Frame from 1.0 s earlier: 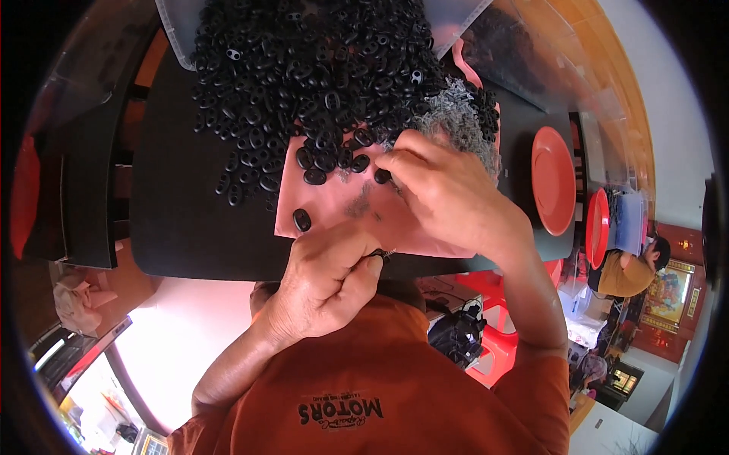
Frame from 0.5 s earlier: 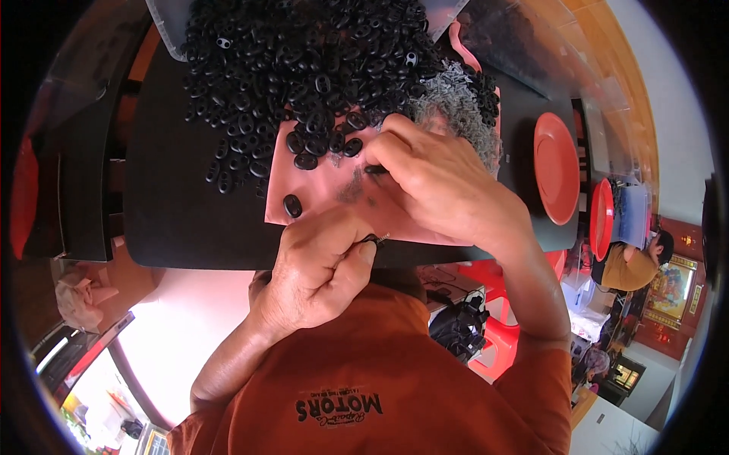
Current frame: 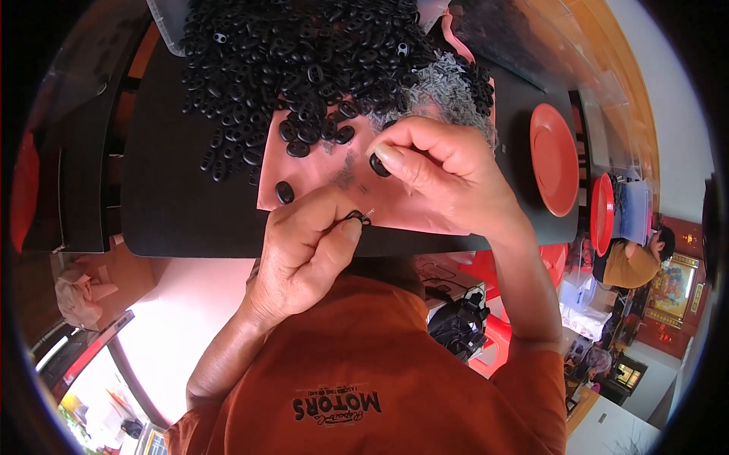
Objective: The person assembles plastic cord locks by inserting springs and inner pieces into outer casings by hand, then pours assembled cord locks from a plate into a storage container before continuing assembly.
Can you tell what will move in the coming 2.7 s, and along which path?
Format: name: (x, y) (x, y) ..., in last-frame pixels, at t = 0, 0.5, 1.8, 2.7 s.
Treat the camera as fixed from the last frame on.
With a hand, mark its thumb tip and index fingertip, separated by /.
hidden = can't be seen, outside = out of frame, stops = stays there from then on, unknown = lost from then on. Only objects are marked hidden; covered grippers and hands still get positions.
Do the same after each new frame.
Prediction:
black oval cord lock casing: (379, 164) hidden (377, 211) (368, 199)
black cord lock inner piece with spring: (358, 217) (346, 210) (364, 218) (360, 202)
left hand: (345, 224)/(349, 230) (332, 212)/(348, 216) (347, 225)/(358, 230) (342, 209)/(357, 215)
right hand: (379, 159)/(374, 157) (361, 200)/(358, 187) (377, 198)/(389, 214) (351, 225)/(369, 188)

